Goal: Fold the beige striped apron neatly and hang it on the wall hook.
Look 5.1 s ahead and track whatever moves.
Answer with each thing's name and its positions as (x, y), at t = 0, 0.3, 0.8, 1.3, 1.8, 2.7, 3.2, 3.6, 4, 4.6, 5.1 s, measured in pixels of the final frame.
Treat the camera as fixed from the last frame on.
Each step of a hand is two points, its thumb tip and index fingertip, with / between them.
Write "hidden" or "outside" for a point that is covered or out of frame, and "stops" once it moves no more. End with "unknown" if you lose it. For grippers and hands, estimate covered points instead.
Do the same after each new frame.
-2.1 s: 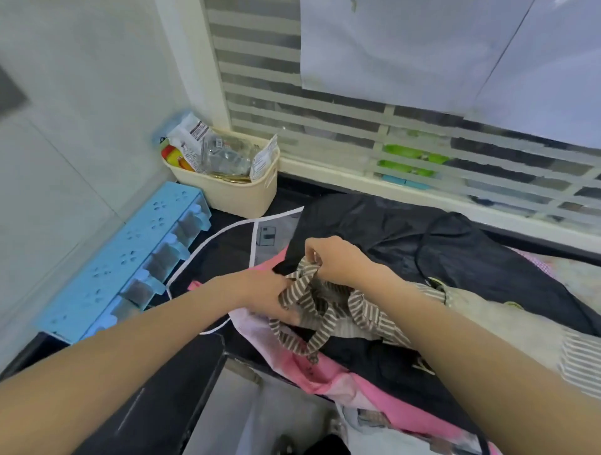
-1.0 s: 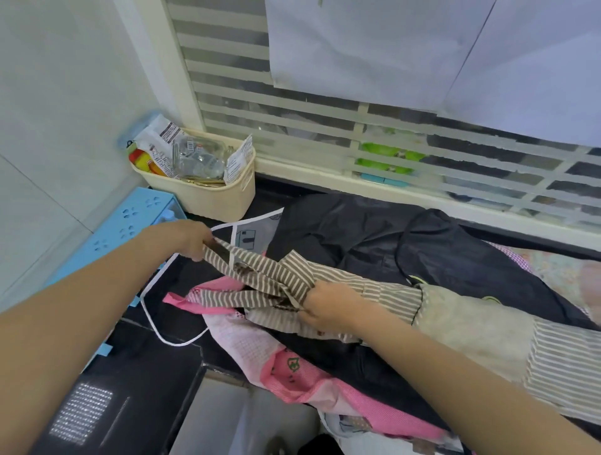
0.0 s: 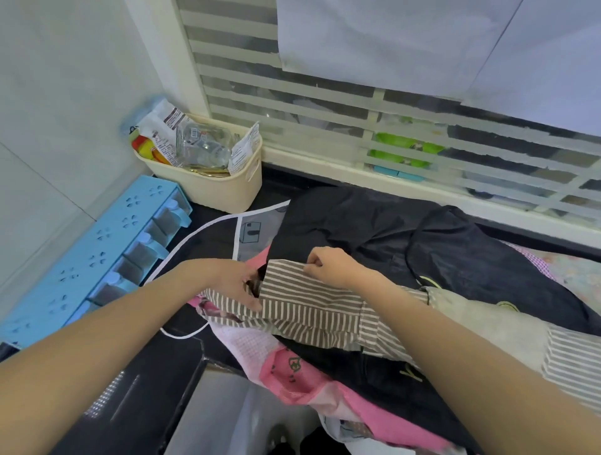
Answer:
beige striped apron: (446, 314) (445, 310) (380, 297) (423, 290) (401, 309) (381, 258) (405, 266) (391, 266) (390, 260) (405, 289) (394, 266)
left hand: (264, 307)/(262, 280) (257, 301)/(246, 293) (250, 229)/(210, 251) (255, 261)/(256, 232) (273, 242)/(286, 214) (368, 232)/(391, 215) (380, 277)/(386, 265) (367, 297)/(384, 283) (387, 311)/(399, 297) (411, 274)/(427, 260) (369, 269)/(377, 215)
right hand: (301, 267)/(307, 267) (291, 270)/(307, 269) (306, 210)/(309, 207) (303, 272)/(302, 256) (343, 235)/(349, 231) (397, 216)/(396, 205) (448, 357)/(463, 360) (447, 370)/(448, 352) (440, 352)/(445, 349) (441, 348)/(456, 364) (441, 361)/(433, 292)

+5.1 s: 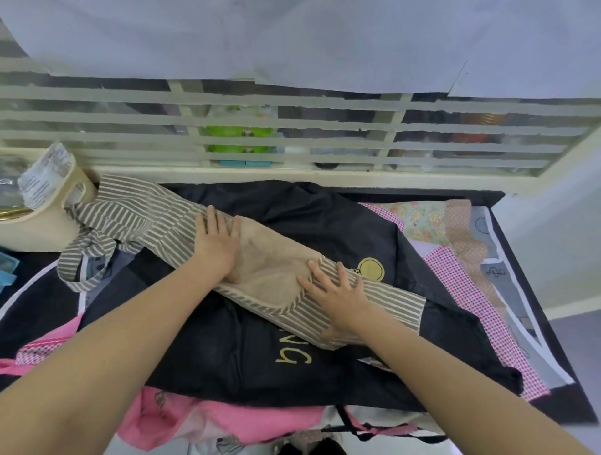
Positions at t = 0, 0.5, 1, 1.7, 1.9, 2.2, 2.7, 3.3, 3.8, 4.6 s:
beige striped apron: (258, 258) (260, 267) (270, 269) (258, 270) (256, 270) (253, 269) (246, 274) (228, 281) (229, 281) (220, 272)
left hand: (237, 268)/(231, 211) (324, 314)/(319, 297) (388, 366)/(349, 332) (306, 331)/(318, 341) (346, 310)/(320, 293) (341, 352)/(328, 303) (269, 322)/(270, 318) (239, 339)/(235, 331) (230, 331)/(220, 347) (240, 362)/(237, 317)
right hand: (318, 335)/(300, 272) (374, 294)/(368, 270) (379, 282)/(365, 292) (346, 266)/(365, 277) (341, 277)/(358, 284) (367, 319)/(330, 295) (318, 296)/(321, 295) (286, 284)/(283, 295) (281, 293)/(284, 290) (296, 329)/(263, 291)

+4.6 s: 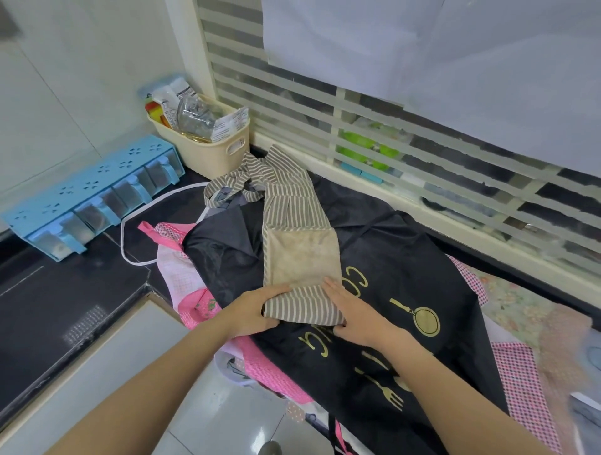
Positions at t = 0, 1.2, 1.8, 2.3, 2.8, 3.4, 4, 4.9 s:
beige striped apron: (299, 242) (291, 247) (293, 232) (287, 256) (289, 257) (289, 252) (292, 261) (295, 261)
left hand: (276, 317)/(292, 284) (281, 287)/(288, 271) (273, 234)/(282, 258) (269, 271)/(266, 285) (261, 256)/(251, 266) (276, 275)/(285, 272) (280, 273)/(297, 263) (284, 279)/(307, 260)
right hand: (331, 323)/(321, 277) (324, 270)/(331, 271) (300, 285)/(297, 267) (283, 267)/(297, 278) (292, 264)/(298, 277) (294, 258)/(293, 260) (325, 200)/(324, 208) (321, 232)/(322, 242)

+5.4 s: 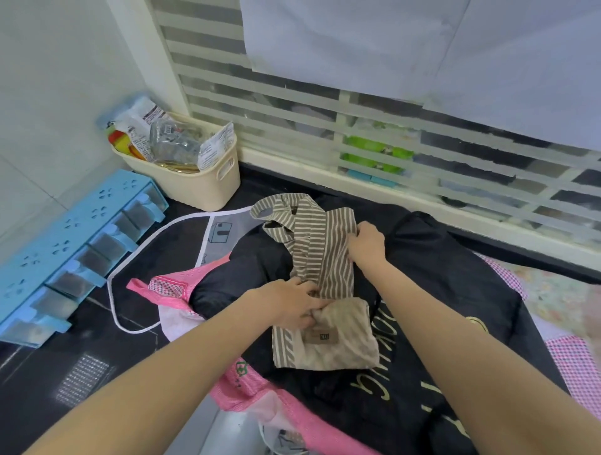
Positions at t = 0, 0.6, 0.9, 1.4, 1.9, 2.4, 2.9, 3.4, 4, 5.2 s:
beige striped apron: (324, 291) (324, 284) (320, 287) (319, 270) (321, 257) (324, 264) (335, 262) (330, 262) (328, 265) (331, 268)
left hand: (317, 316)/(334, 296) (306, 308)/(321, 291) (289, 356)/(323, 298) (297, 270)/(295, 272) (306, 248)/(288, 258) (320, 257)/(300, 228) (326, 264)/(321, 244) (314, 270)/(316, 245) (323, 232)/(312, 244) (323, 257)/(316, 248)
right hand: (353, 231)/(351, 235) (335, 304)/(331, 294) (325, 326)/(330, 296) (342, 288)/(347, 268) (345, 236)/(354, 219) (268, 227)/(290, 214) (325, 162)/(329, 158) (344, 174)/(358, 172) (340, 237)/(344, 248) (307, 231)/(332, 229)

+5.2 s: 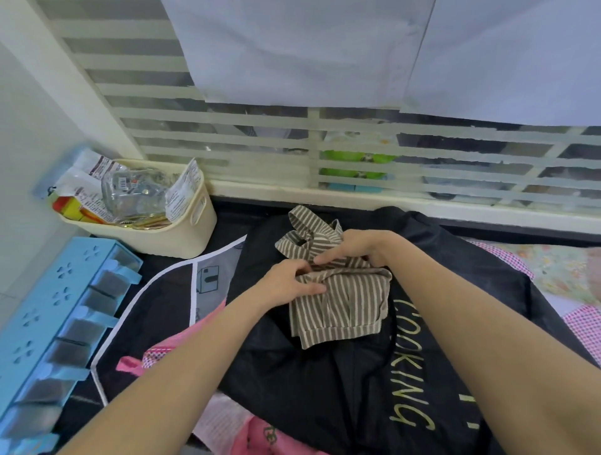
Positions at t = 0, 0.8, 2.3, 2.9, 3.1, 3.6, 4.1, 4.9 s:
beige striped apron: (338, 296) (340, 262) (348, 294) (372, 286) (405, 255) (390, 263) (378, 241) (388, 287)
left hand: (328, 287)/(317, 277) (324, 247)/(315, 234) (335, 263)/(382, 257) (351, 254)/(376, 245) (368, 248)/(390, 229) (355, 251)/(362, 227) (344, 230)/(349, 211) (357, 271)/(369, 270)
right hand: (306, 266)/(327, 248) (334, 223)/(345, 220) (398, 294)/(386, 290) (416, 226)/(419, 220) (417, 176)/(436, 172) (395, 255)/(414, 266) (415, 284)/(421, 287) (456, 166)/(437, 143)

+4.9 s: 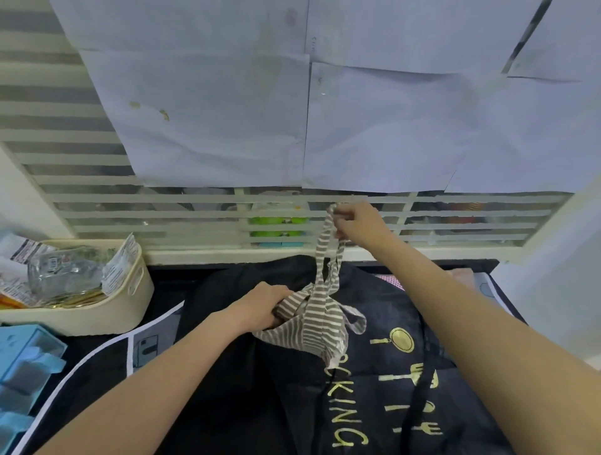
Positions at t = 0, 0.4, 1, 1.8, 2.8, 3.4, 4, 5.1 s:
beige striped apron: (312, 321) (302, 290) (310, 348) (300, 346) (302, 347) (301, 351) (307, 356) (325, 262)
left hand: (287, 313)/(296, 310) (274, 289)/(279, 279) (321, 350)/(307, 341) (302, 289)/(300, 319) (300, 304)/(299, 327) (301, 306)/(290, 311) (299, 360)/(311, 333) (310, 277)/(322, 248)
right hand: (341, 223)/(328, 208) (330, 258)/(336, 255) (328, 287)/(325, 296) (319, 293)/(316, 310) (328, 284)/(324, 292) (317, 322)/(327, 298) (328, 315)/(323, 317) (352, 278)/(354, 289)

